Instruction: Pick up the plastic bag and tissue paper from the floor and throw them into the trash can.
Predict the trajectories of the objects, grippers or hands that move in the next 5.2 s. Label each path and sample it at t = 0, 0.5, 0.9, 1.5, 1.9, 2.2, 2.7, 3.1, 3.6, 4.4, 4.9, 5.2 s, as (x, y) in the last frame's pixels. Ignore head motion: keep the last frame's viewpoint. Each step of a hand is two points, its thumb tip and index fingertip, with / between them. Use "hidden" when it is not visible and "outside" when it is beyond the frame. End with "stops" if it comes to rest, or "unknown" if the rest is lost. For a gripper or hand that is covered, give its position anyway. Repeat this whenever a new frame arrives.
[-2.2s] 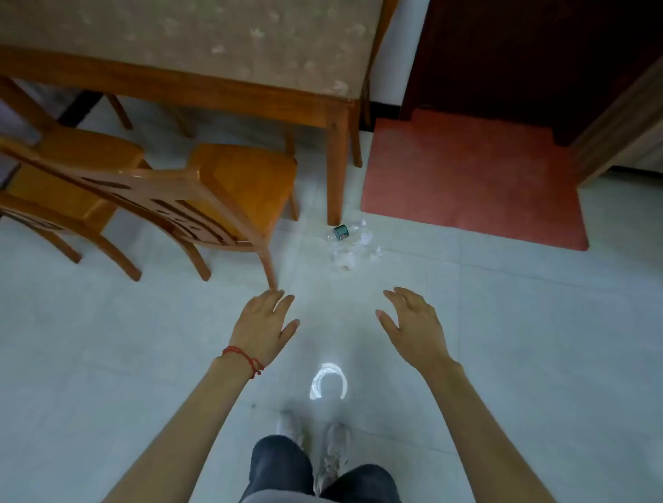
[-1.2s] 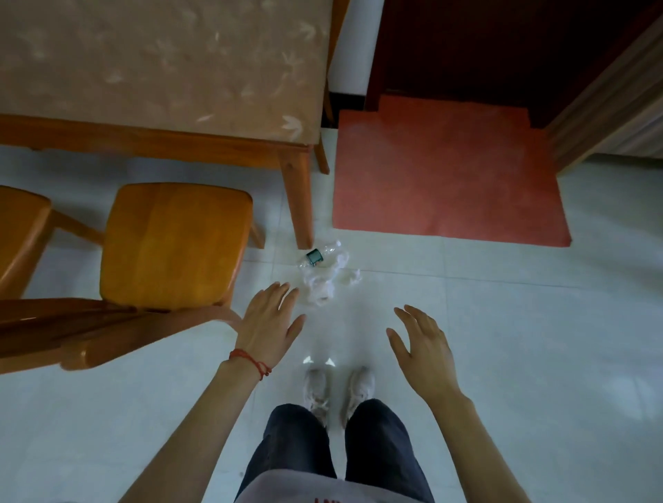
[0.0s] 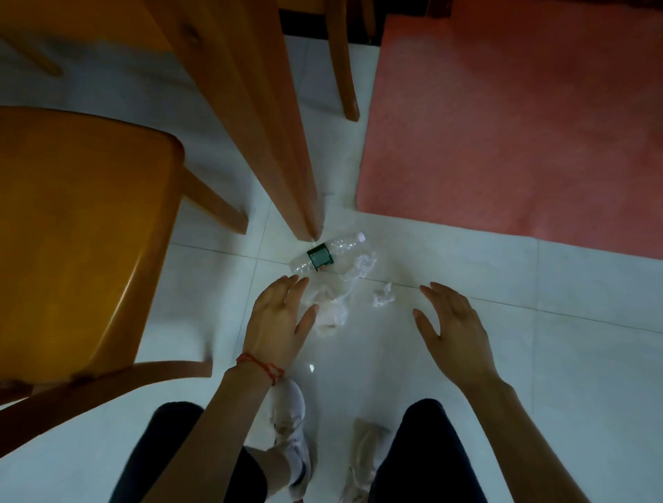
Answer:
clear knotted plastic bag: (328, 310) (328, 310) (325, 308) (332, 307) (327, 311) (328, 315) (328, 320) (316, 346) (294, 490) hidden hidden hidden
small crumpled white tissue: (383, 296) (383, 296) (383, 296) (383, 296) (383, 296) (382, 297) (388, 308) (397, 328) (503, 434) hidden hidden hidden
left hand: (314, 299)/(301, 280) (315, 299)/(304, 285) (323, 295)/(297, 290) (323, 301)/(319, 306) (318, 304)/(313, 308) (318, 308)/(314, 310) (318, 310)/(312, 314) (304, 335)/(300, 335) (248, 489)/(238, 481) unknown
right hand: (416, 312)/(423, 288) (389, 301)/(390, 285) (386, 300)/(387, 286) (385, 305)/(385, 292) (375, 306)/(380, 287) (379, 297)/(377, 291) (381, 301)/(382, 295) (389, 318)/(390, 309) (480, 409)/(478, 385) unknown

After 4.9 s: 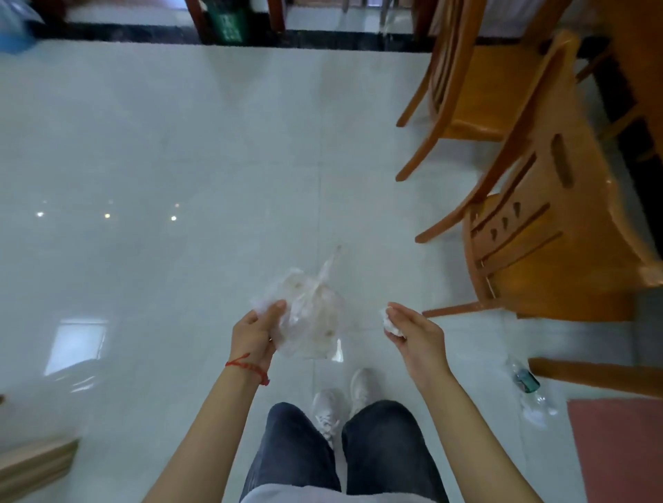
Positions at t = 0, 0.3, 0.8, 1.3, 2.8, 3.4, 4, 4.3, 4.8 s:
clear knotted plastic bag: (300, 314) (273, 274) (234, 181) (177, 94) outside outside (219, 4) (225, 8) (227, 12)
small crumpled white tissue: (392, 323) (338, 239) (274, 85) outside outside outside outside outside outside
left hand: (283, 303)/(284, 306) (246, 254)/(245, 253) (199, 135)/(199, 135) (131, 26)/(134, 30) outside outside outside outside outside
right hand: (386, 312)/(387, 305) (338, 238)/(340, 234) (281, 107)/(281, 105) (221, 16)/(220, 13) outside outside outside outside outside

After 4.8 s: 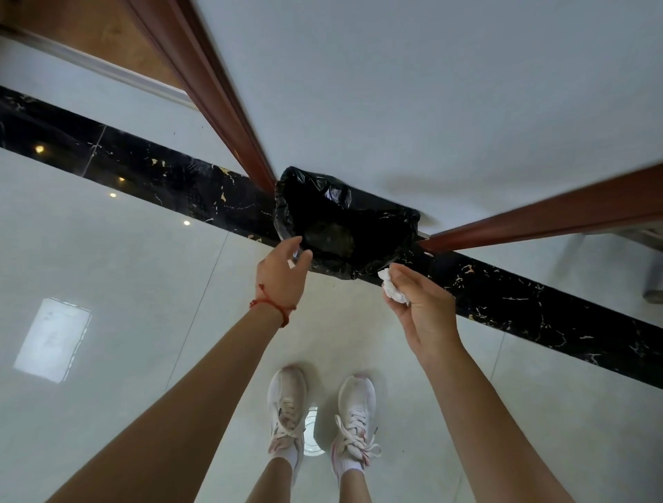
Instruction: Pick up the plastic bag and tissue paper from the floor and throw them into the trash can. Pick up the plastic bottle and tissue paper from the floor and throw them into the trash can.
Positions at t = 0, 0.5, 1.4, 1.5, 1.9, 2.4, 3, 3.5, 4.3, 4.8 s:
small crumpled white tissue: (393, 286) (357, 239) hidden hidden hidden hidden hidden hidden hidden hidden
left hand: (307, 250)/(300, 237) (292, 270)/(287, 246) (288, 346)/(282, 297) (306, 379)/(297, 318) outside/(415, 430) unknown
right hand: (386, 271)/(382, 277) (355, 232)/(360, 230) (414, 347)/(428, 309) (452, 372)/(466, 324) outside unknown

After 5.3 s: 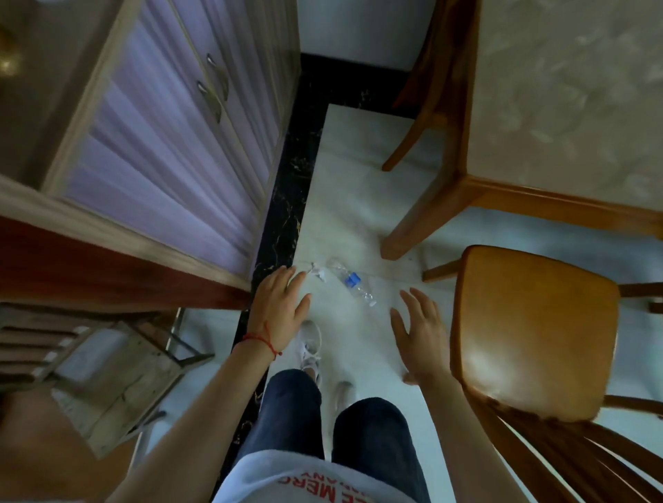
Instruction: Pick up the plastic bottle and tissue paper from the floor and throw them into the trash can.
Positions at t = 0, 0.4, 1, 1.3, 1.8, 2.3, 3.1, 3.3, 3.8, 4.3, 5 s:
crumpled white tissue: (317, 272) (317, 272) (317, 272) (317, 272) (317, 272) (322, 276) (315, 279) (314, 278) (299, 276) (298, 287) (250, 420)
clear plastic bottle with blue label: (353, 281) (353, 281) (353, 281) (353, 281) (353, 281) (353, 281) (352, 281) (352, 279) (353, 280) (372, 291) (346, 375)
left hand: (304, 297)/(299, 275) (304, 265)/(300, 248) (308, 270)/(305, 260) (315, 275)/(313, 265) (322, 275)/(314, 266) (320, 275)/(319, 279) (314, 279)/(315, 278) (313, 278)/(314, 277) (300, 278)/(300, 274) (299, 285)/(298, 282) (252, 406)/(250, 405)
right hand: (393, 312)/(402, 293) (377, 275)/(386, 261) (364, 275)/(369, 265) (359, 279)/(363, 270) (360, 280)/(363, 271) (357, 279)/(361, 271) (346, 278)/(354, 270) (347, 274)/(351, 269) (348, 273)/(352, 268) (368, 283)/(369, 277) (338, 368)/(341, 350)

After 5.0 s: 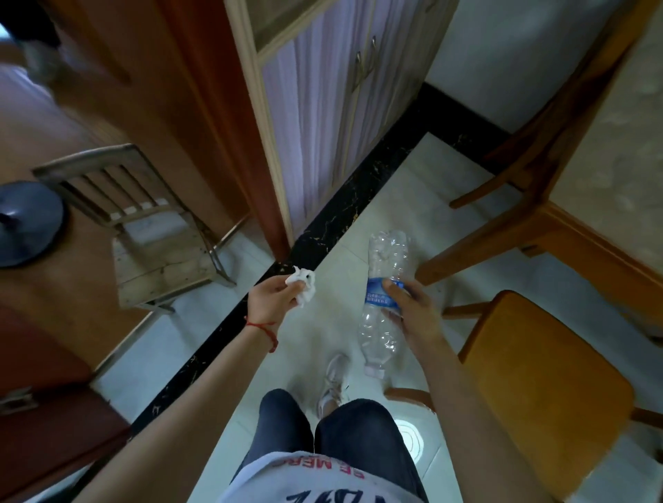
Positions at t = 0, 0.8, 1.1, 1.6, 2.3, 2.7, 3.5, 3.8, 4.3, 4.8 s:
crumpled white tissue: (301, 285) (186, 421) outside outside outside outside outside outside outside outside
clear plastic bottle with blue label: (383, 296) (277, 364) (235, 414) outside outside outside outside outside outside outside
left hand: (303, 281)/(303, 278) (180, 429)/(177, 423) outside outside outside outside outside outside outside outside
right hand: (382, 284)/(385, 280) (255, 371)/(261, 356) (204, 440)/(207, 421) outside outside outside outside outside outside outside

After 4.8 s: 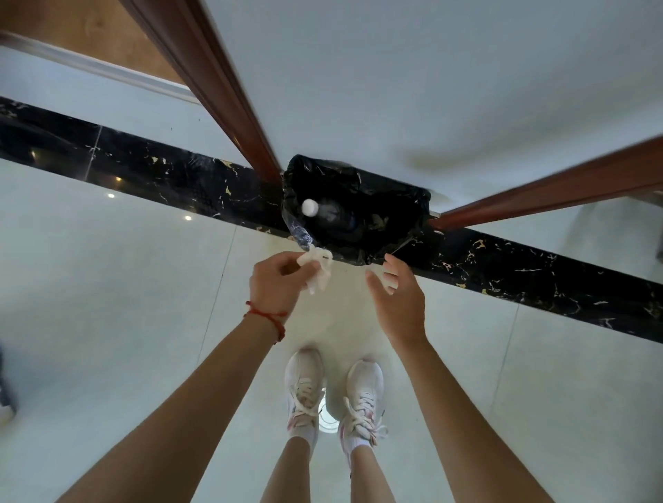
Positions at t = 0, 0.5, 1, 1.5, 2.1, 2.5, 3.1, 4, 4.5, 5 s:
crumpled white tissue: (317, 267) (345, 230) (360, 235) (360, 235) (360, 235) (360, 235) hidden hidden hidden hidden
left hand: (315, 262)/(314, 258) (346, 225)/(338, 219) (332, 286)/(319, 252) (349, 377)/(336, 309) outside outside unknown
right hand: (367, 270)/(384, 254) (383, 290)/(395, 262) (390, 307)/(404, 273) (479, 416)/(494, 353) outside outside unknown

